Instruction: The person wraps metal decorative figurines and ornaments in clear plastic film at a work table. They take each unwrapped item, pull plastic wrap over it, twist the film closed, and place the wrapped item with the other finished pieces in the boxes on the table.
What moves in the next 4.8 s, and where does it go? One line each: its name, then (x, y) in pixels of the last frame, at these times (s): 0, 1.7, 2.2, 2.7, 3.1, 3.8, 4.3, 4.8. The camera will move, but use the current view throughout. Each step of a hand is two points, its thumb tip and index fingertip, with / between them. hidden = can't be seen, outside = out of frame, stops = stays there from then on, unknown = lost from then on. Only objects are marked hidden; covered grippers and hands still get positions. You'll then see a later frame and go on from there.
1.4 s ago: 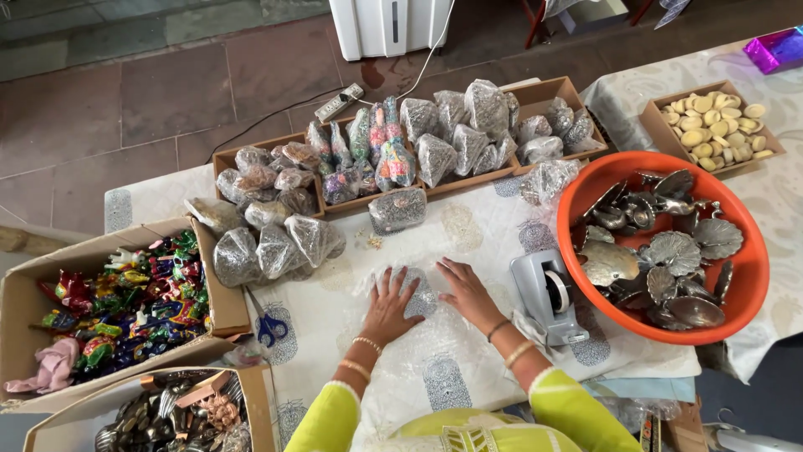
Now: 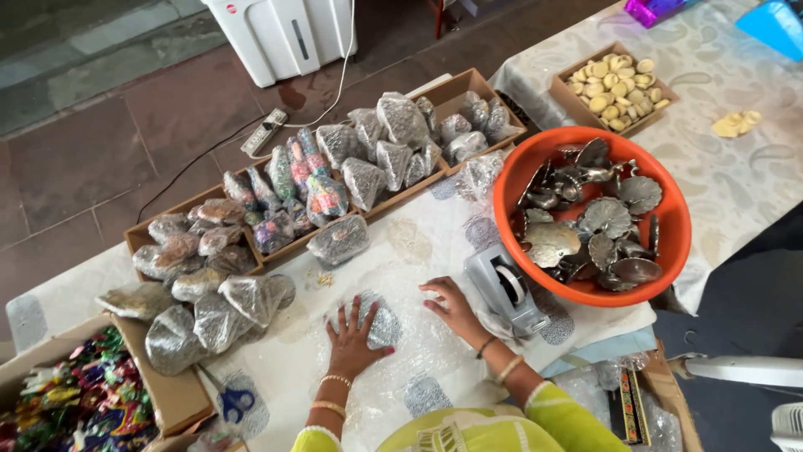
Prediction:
metal peacock figurine: (552, 244) (552, 244) (552, 244) (552, 244) (552, 244) (552, 244) (533, 226) (546, 208)
clear bubble wrap sheet: (399, 329) (373, 320) (376, 323) (375, 324) (374, 323) (380, 313) (358, 311) (370, 314)
left hand: (395, 353)/(375, 303) (375, 364)/(367, 338) (372, 360)/(364, 334) (375, 362)/(368, 335) (380, 360)/(372, 334) (386, 357)/(374, 331) (372, 363)/(374, 334) (366, 365)/(411, 349)

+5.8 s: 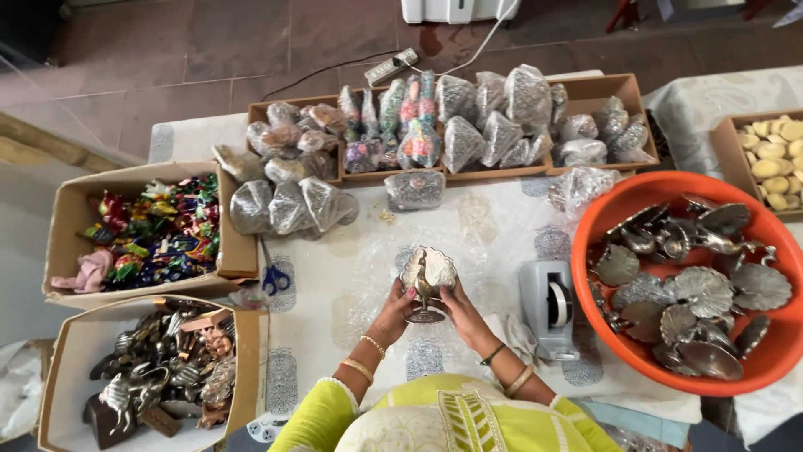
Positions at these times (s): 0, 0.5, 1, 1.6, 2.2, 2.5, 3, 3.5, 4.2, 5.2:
metal peacock figurine: (427, 281) (404, 280) (395, 281) (398, 286) (399, 281) (399, 280) (403, 277) (407, 279) (405, 284) (406, 271)
white wiping cloth: (513, 336) (492, 338) (401, 289) (367, 294) (367, 269) (387, 296) (346, 313) (439, 324) (382, 351) (382, 351)
left hand: (417, 294)/(411, 273) (406, 301)/(385, 265) (403, 310)/(380, 266) (406, 309)/(380, 266) (407, 306)/(381, 263) (407, 306)/(380, 262) (395, 289)/(383, 260) (395, 287)/(387, 262) (390, 298)/(383, 268) (387, 343)/(400, 314)
right hand: (443, 289)/(445, 269) (491, 364)/(489, 328) (430, 292)/(428, 275) (388, 287)/(383, 276) (418, 271)/(415, 250) (434, 305)/(425, 295) (405, 331)/(387, 316) (499, 349)/(493, 324) (422, 296)/(419, 292) (419, 289)/(401, 271)

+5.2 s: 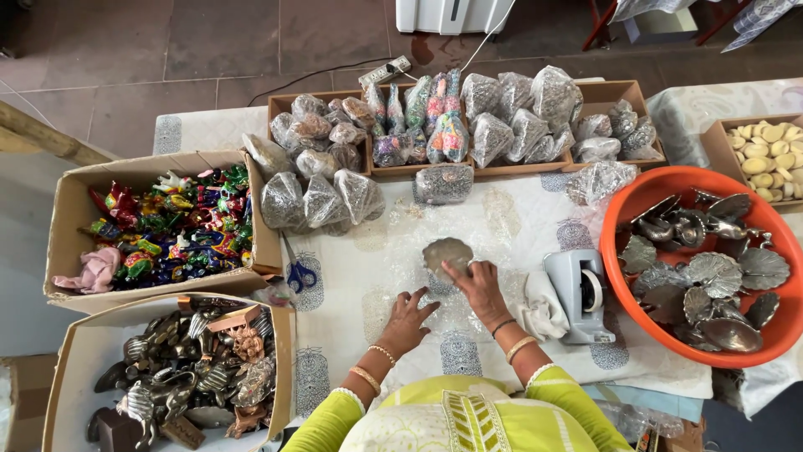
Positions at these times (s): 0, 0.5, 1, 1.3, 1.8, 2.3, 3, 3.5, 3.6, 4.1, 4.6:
clear bubble wrap sheet: (445, 299) (447, 294) (446, 294) (448, 292) (441, 291) (455, 290) stops
left hand: (426, 333)/(439, 303) (415, 341)/(427, 315) (408, 345)/(423, 318) (409, 343)/(422, 318) (405, 237)/(377, 217) (435, 254)/(433, 258) (440, 281)/(460, 262) (437, 286)/(459, 275) (439, 287)/(458, 277) stops
right hand: (460, 278)/(446, 260) (475, 285)/(442, 266) (474, 287)/(442, 267) (474, 286)/(443, 265) (472, 286)/(441, 263) (471, 285)/(443, 263) (464, 280)/(462, 274) (456, 235)/(465, 209) (458, 236)/(462, 217) (462, 257)/(459, 249) (464, 237)/(464, 230)

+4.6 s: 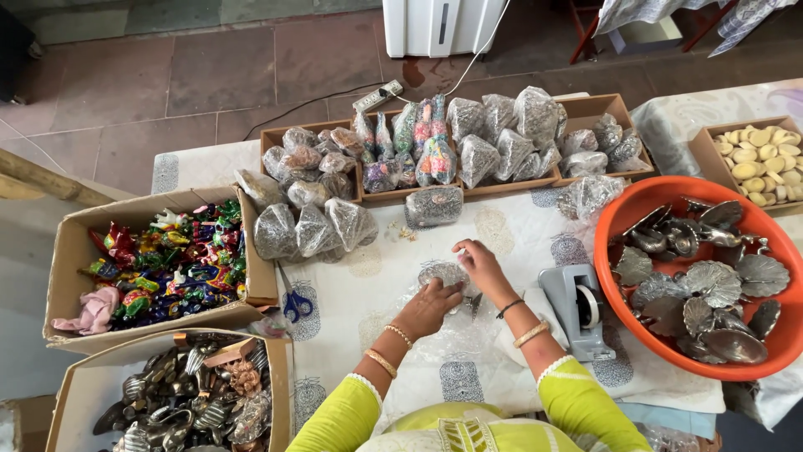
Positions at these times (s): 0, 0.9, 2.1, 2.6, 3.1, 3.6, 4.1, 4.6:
right hand: (459, 258)/(458, 251) (461, 311)/(465, 285) (451, 266)/(453, 262) (452, 274)/(453, 262) (455, 282)/(458, 260) (455, 287)/(462, 261) (461, 281)/(457, 268) (459, 281)/(459, 274)

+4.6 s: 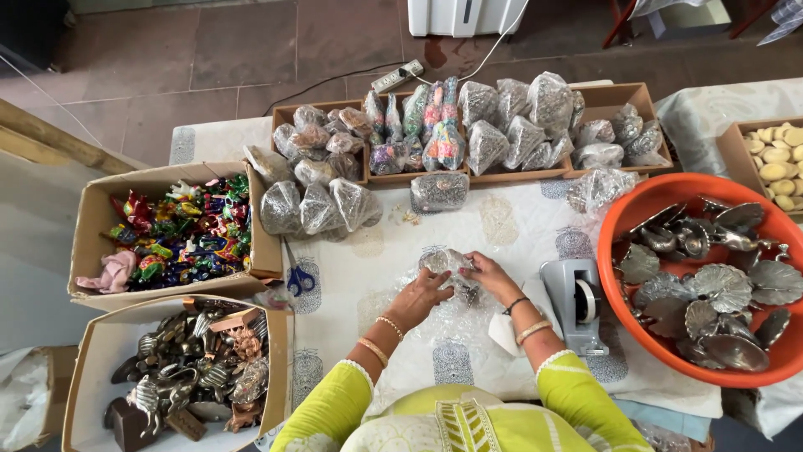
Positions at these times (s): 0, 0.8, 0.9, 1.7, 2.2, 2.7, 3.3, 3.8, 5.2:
clear bubble wrap sheet: (454, 304) (446, 302) (446, 302) (450, 299) (446, 301) (445, 296) (446, 295) (450, 298) (438, 296)
left hand: (438, 303)/(450, 294) (429, 307)/(448, 294) (425, 313)/(443, 295) (418, 288)/(416, 290) (383, 302)/(389, 275) (395, 297)/(413, 283) (407, 291)/(423, 290) (426, 289)/(434, 286) (408, 293)/(407, 290)
right hand: (460, 271)/(461, 263) (451, 302)/(441, 274) (455, 301)/(440, 277) (467, 306)/(441, 294) (464, 304)/(438, 294) (458, 303)/(438, 292) (457, 303)/(439, 293) (451, 309)/(437, 293) (449, 300)/(426, 280)

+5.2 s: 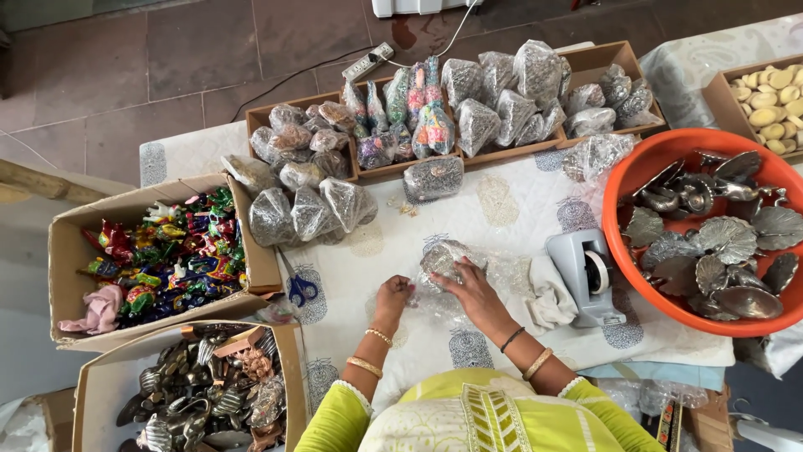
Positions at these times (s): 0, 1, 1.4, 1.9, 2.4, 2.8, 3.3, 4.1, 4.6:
left hand: (415, 287)/(414, 284) (416, 285)/(411, 294) (406, 301)/(410, 303) (410, 302)/(410, 307) (409, 305)/(406, 305) (412, 268)/(406, 269) (424, 271)/(418, 278) (420, 265)/(419, 269) (416, 293)/(414, 298)

